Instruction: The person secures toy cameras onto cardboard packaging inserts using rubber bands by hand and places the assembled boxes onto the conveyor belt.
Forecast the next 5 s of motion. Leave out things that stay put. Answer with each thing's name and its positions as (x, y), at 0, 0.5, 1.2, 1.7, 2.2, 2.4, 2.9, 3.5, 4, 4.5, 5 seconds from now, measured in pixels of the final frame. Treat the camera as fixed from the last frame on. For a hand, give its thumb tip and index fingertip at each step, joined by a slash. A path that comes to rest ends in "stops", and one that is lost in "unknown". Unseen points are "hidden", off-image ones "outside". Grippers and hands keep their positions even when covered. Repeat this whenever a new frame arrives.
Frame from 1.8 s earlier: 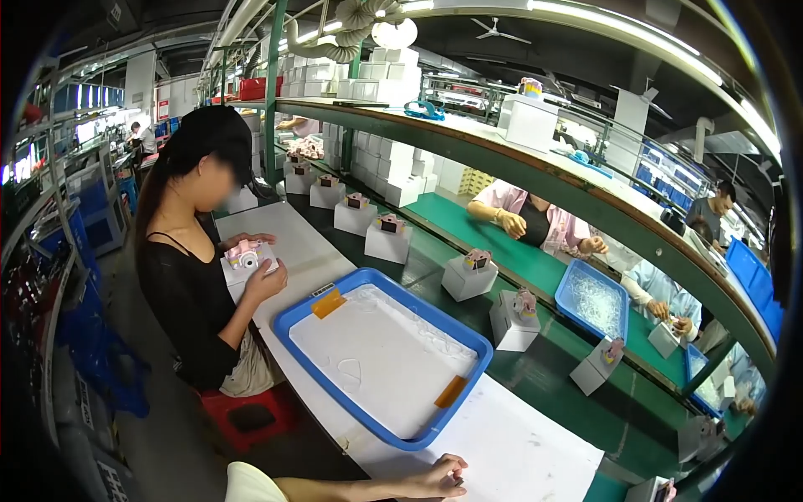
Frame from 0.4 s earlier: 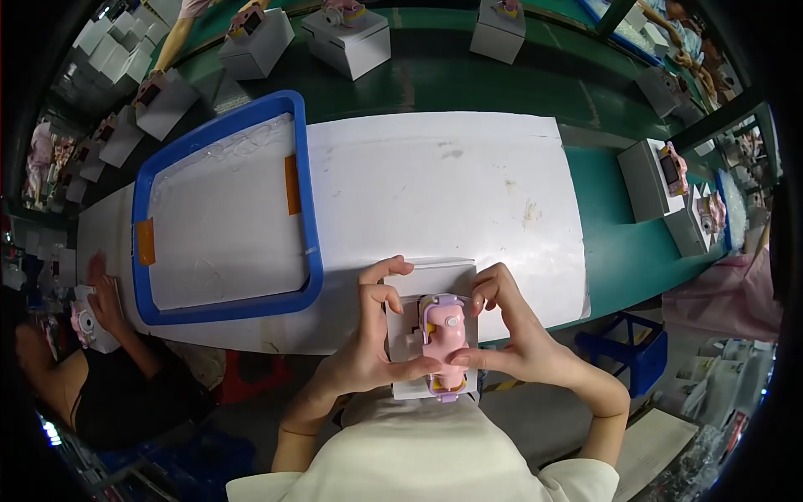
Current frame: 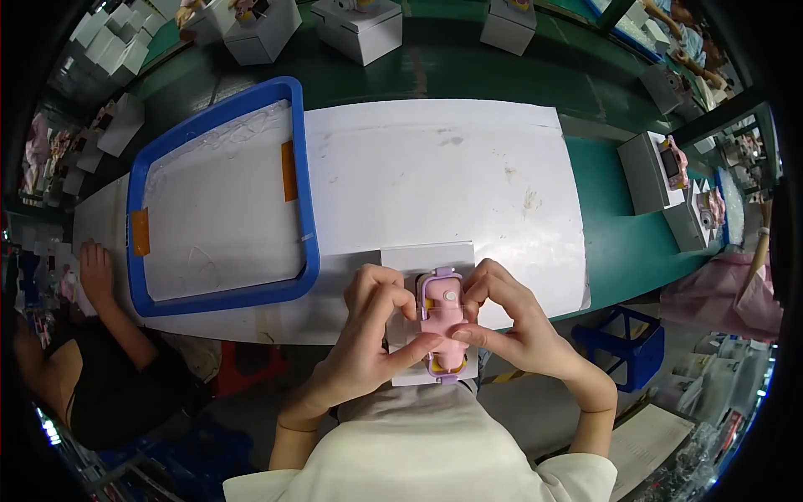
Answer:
white box with pink toy camera: (433, 316) (429, 317) (427, 327) (427, 335) (439, 283) (435, 282) (467, 264) (464, 262) (459, 257) (490, 243) (577, 69)
left hand: (439, 346)/(407, 322) (402, 325)/(382, 321) (365, 294)/(374, 286) (359, 304)/(364, 271) (368, 279)/(362, 240) (376, 297)/(380, 253) (409, 301)/(392, 258) (442, 275)/(437, 273) (442, 279)/(437, 277) (391, 270)/(372, 232) (377, 276)/(377, 252)
right hand: (453, 336)/(474, 322) (454, 326)/(484, 324) (488, 257)/(478, 296) (466, 258)/(451, 249) (502, 244)/(485, 231) (493, 330)/(498, 282) (457, 340)/(534, 272) (458, 333)/(528, 270) (458, 329)/(524, 261) (480, 316)/(553, 250) (568, 80)/(614, 80)

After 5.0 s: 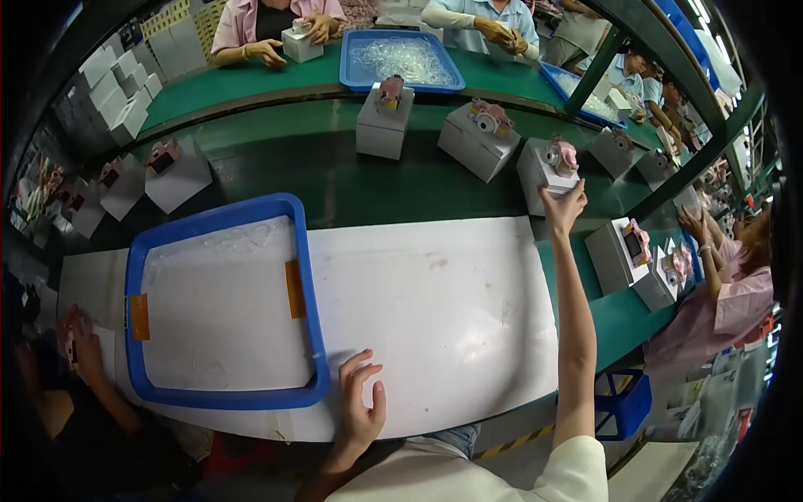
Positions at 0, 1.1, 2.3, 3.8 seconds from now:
white box with pink toy camera: (548, 174) (568, 184) stops
white box with pink toy camera: (617, 254) (622, 256) (350, 372) (350, 372)
left hand: (384, 386)/(384, 368) (386, 389)/(390, 374) (178, 382)/(173, 368) (361, 473)/(360, 466)
right hand: (539, 188)/(581, 181) (615, 277)/(648, 270) (406, 351)/(383, 311) (396, 488)/(395, 483)

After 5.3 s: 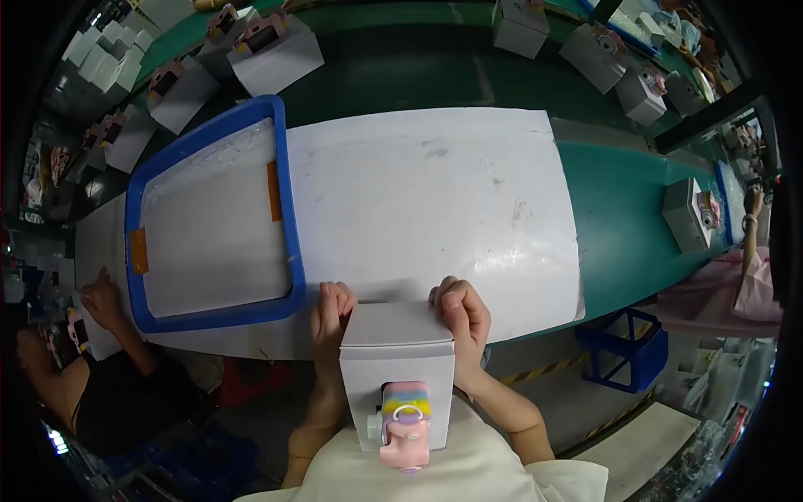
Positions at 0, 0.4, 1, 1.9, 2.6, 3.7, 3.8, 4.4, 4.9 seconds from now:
white box with pink toy camera: (398, 376) (422, 367) (412, 369) (412, 318) (408, 316) (415, 300) (414, 300) (445, 259) (500, 37)
left hand: (326, 286)/(342, 310) (334, 282)/(354, 308) (359, 314)/(358, 324) (394, 282)/(375, 282) (421, 343)/(381, 320) (362, 258)/(360, 243) (357, 264)/(354, 242) (380, 317)/(397, 284) (383, 326)/(389, 304)
right hand: (447, 295)/(440, 313) (461, 271)/(449, 291) (458, 305)/(451, 315) (435, 335)/(461, 279) (424, 342)/(450, 319) (463, 254)/(461, 232) (469, 257)/(471, 229) (436, 337)/(516, 279) (489, 69)/(552, 52)

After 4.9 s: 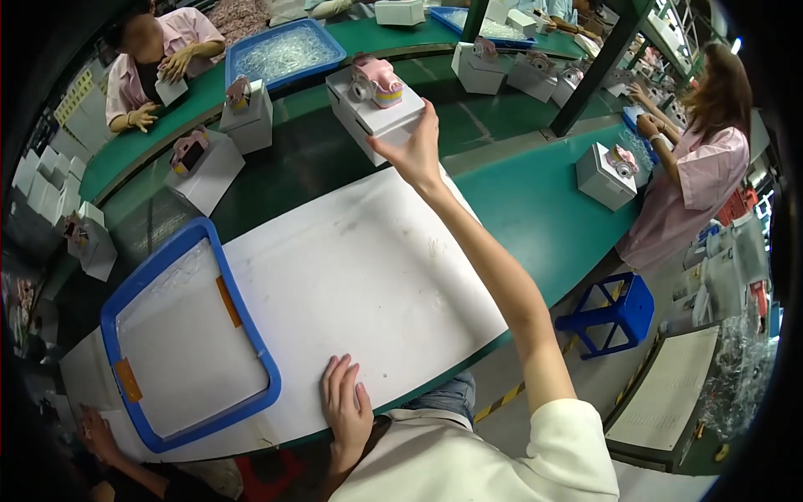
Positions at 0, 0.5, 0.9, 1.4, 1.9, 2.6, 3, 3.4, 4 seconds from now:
white box with pink toy camera: (375, 108) (402, 102) stops
white box with pink toy camera: (607, 174) (607, 174) (605, 175) (578, 173) (323, 327) (289, 335) stops
left hand: (358, 388)/(356, 369) (355, 390)/(361, 379) (360, 392)/(353, 373) (362, 392)/(370, 383) (187, 388)/(167, 373) (153, 322)/(135, 314) (177, 327)/(158, 310) (170, 316)/(163, 306) (90, 315)/(96, 316)
right hand: (372, 143)/(422, 103) (547, 145)/(565, 136) (607, 196)/(628, 195) (576, 199)/(610, 187) (344, 380)/(383, 313) (367, 372)/(379, 324) (374, 357)/(373, 326) (376, 355)/(371, 328) (382, 345)/(373, 334)

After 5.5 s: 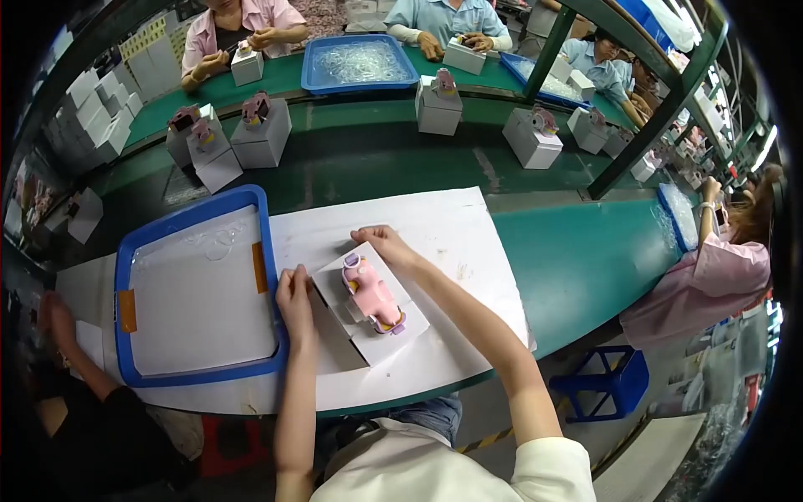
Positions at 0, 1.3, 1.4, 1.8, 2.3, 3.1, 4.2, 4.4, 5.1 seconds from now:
white box with pink toy camera: (369, 301) (339, 412) (337, 400) (335, 377) (327, 374) (330, 373) (319, 379) (318, 388) (308, 401)
left hand: (297, 267)/(301, 284) (301, 395)/(298, 344) (305, 371)/(296, 327) (298, 335)/(288, 332) (305, 368)/(286, 335) (321, 375)/(300, 364) (306, 378)/(296, 356) (308, 380)/(300, 358) (286, 378)/(299, 367)
right hand: (358, 233)/(363, 249) (363, 400)/(381, 387) (359, 379)/(376, 368) (340, 354)/(357, 338) (314, 380)/(336, 338) (336, 378)/(363, 377) (370, 330)/(365, 356) (366, 342)/(364, 368) (338, 356)/(335, 337)

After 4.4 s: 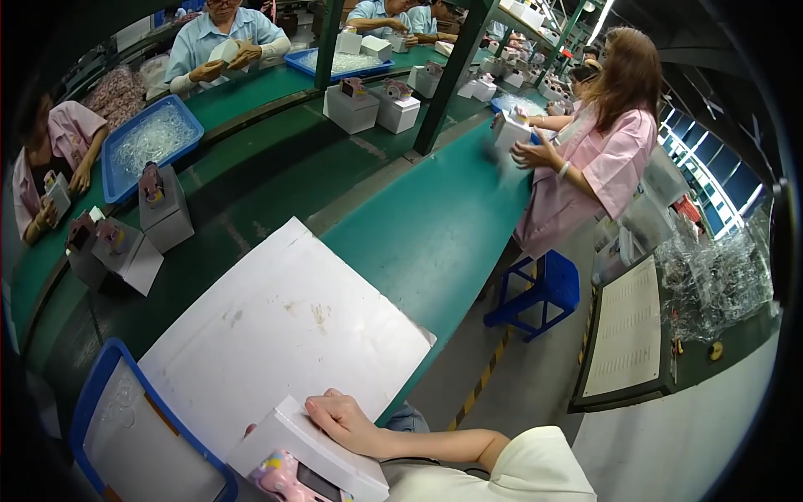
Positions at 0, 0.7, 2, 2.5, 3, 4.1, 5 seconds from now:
white box with pink toy camera: (305, 461) (303, 479) (276, 460) (278, 460) (300, 451) (289, 445) (285, 452)
left hand: (292, 461)/(272, 449) (276, 471)/(276, 455) (241, 467)/(219, 447) (234, 457)/(250, 461) (203, 457)/(225, 463) (281, 468)/(239, 450) (253, 450)/(264, 461)
right hand: (309, 406)/(324, 426) (297, 428)/(283, 414) (318, 465)/(303, 429) (290, 434)/(299, 442) (302, 404)/(314, 417) (287, 396)/(305, 401) (338, 482)/(310, 428)

